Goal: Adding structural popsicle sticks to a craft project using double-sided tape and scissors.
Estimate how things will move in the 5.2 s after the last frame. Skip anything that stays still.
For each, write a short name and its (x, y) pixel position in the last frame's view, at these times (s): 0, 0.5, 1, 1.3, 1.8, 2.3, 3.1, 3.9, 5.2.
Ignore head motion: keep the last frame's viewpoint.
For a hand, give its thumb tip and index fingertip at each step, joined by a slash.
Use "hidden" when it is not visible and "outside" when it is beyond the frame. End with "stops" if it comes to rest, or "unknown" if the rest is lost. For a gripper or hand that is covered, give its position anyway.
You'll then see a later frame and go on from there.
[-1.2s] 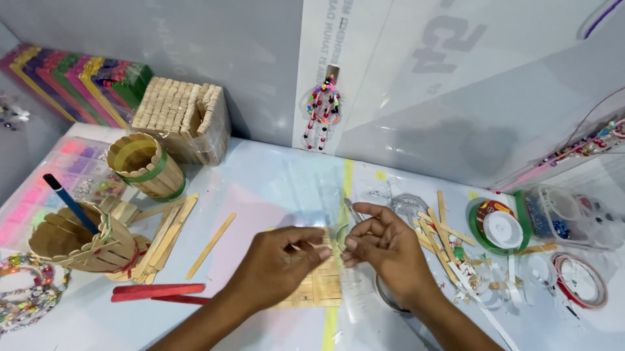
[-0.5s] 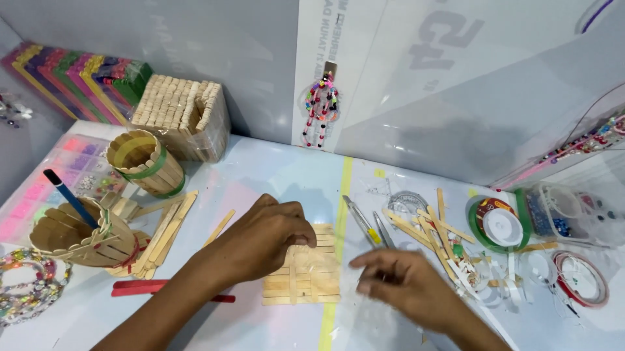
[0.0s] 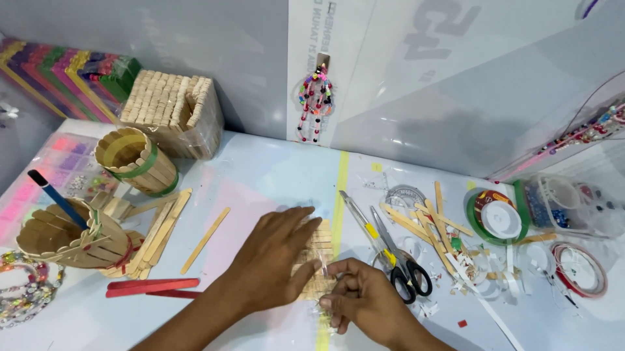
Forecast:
left hand: (316, 263)/(317, 221) (323, 282)/(311, 215) (329, 286)/(321, 221) (314, 275)/(313, 215) (304, 284)/(301, 222) (305, 284)/(301, 223) (306, 285)/(301, 224) (314, 285)/(301, 222) (314, 284)/(303, 221)
right hand: (321, 301)/(326, 279) (345, 300)/(344, 271) (337, 301)/(336, 257) (330, 316)/(327, 254) (324, 332)/(320, 260) (325, 331)/(321, 254) (317, 330)/(317, 251) (318, 343)/(315, 258) (330, 312)/(328, 274)

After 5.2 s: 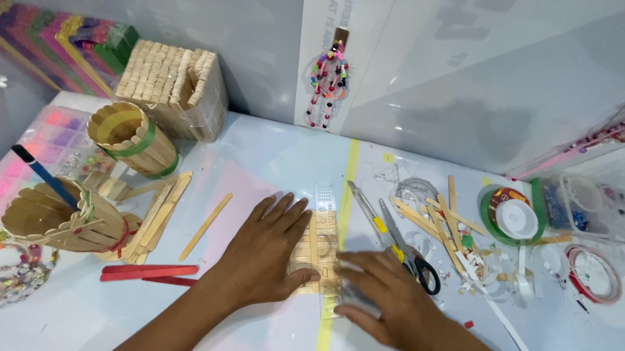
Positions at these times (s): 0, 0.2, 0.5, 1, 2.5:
clear plastic ruler: (328, 252) (329, 250) (330, 252) (344, 261) (322, 265)
left hand: (318, 277)/(309, 211) (318, 278)/(310, 211) (318, 278)/(308, 213) (316, 272)/(310, 203) (324, 282)/(321, 216)
right hand: (334, 309)/(334, 270) (340, 260)/(330, 195) (330, 263)/(311, 182) (350, 199)/(330, 187) (341, 341)/(334, 285)

